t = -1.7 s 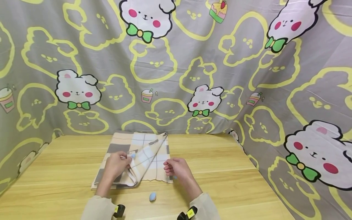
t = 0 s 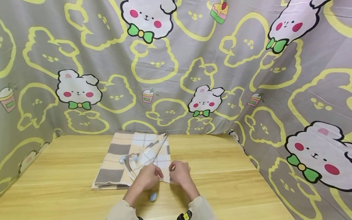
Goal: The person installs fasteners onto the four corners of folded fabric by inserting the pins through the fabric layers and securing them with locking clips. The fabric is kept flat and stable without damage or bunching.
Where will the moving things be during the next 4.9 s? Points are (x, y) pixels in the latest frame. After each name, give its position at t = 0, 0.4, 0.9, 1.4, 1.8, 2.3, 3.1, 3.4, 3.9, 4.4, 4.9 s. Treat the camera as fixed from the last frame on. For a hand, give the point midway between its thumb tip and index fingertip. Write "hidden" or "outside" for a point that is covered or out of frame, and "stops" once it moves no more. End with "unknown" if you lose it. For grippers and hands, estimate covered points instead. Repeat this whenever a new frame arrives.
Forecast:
left hand: (158, 180) (158, 182) (157, 182) (160, 180) (163, 173) (163, 169) stops
right hand: (170, 174) (169, 175) (166, 178) (166, 175) (166, 168) (165, 166) (174, 177) (179, 178) (165, 172) stops

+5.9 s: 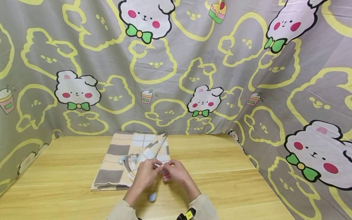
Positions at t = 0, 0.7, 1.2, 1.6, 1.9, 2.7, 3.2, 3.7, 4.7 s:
left hand: (162, 168) (162, 170) (162, 169) (162, 170) (162, 171) (162, 172) (158, 171) (154, 196) (154, 186)

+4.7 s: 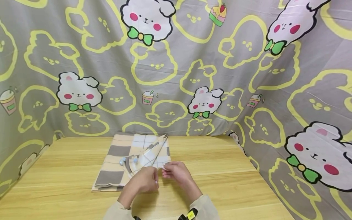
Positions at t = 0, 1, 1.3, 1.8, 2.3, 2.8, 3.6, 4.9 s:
left hand: (155, 187) (158, 164) (157, 164) (157, 165) (158, 164) (160, 165) (159, 162) (159, 167)

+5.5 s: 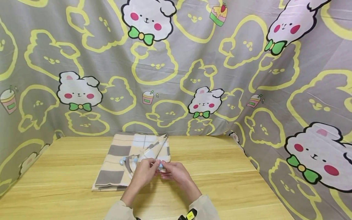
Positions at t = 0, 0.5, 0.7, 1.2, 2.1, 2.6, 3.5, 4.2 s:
light blue fastener cap: (161, 166) (161, 167) (162, 166) (162, 168) (165, 176) (164, 179) stops
left hand: (160, 165) (160, 166) (163, 167) (163, 171) (157, 167) (131, 155) (124, 160) (131, 164)
right hand: (160, 166) (160, 166) (162, 165) (164, 167) (166, 175) stops

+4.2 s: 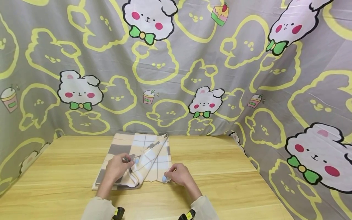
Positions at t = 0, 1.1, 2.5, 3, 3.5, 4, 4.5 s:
light blue round fastener: (137, 161) (150, 160) hidden hidden (165, 172) stops
left hand: (131, 163) (146, 163) (163, 177) (161, 172) (164, 173) (162, 168) (155, 173)

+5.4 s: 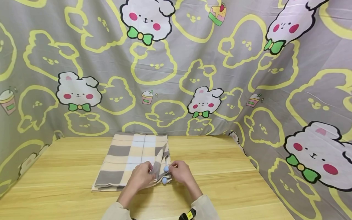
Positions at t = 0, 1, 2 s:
left hand: (153, 175) (157, 168) (168, 173)

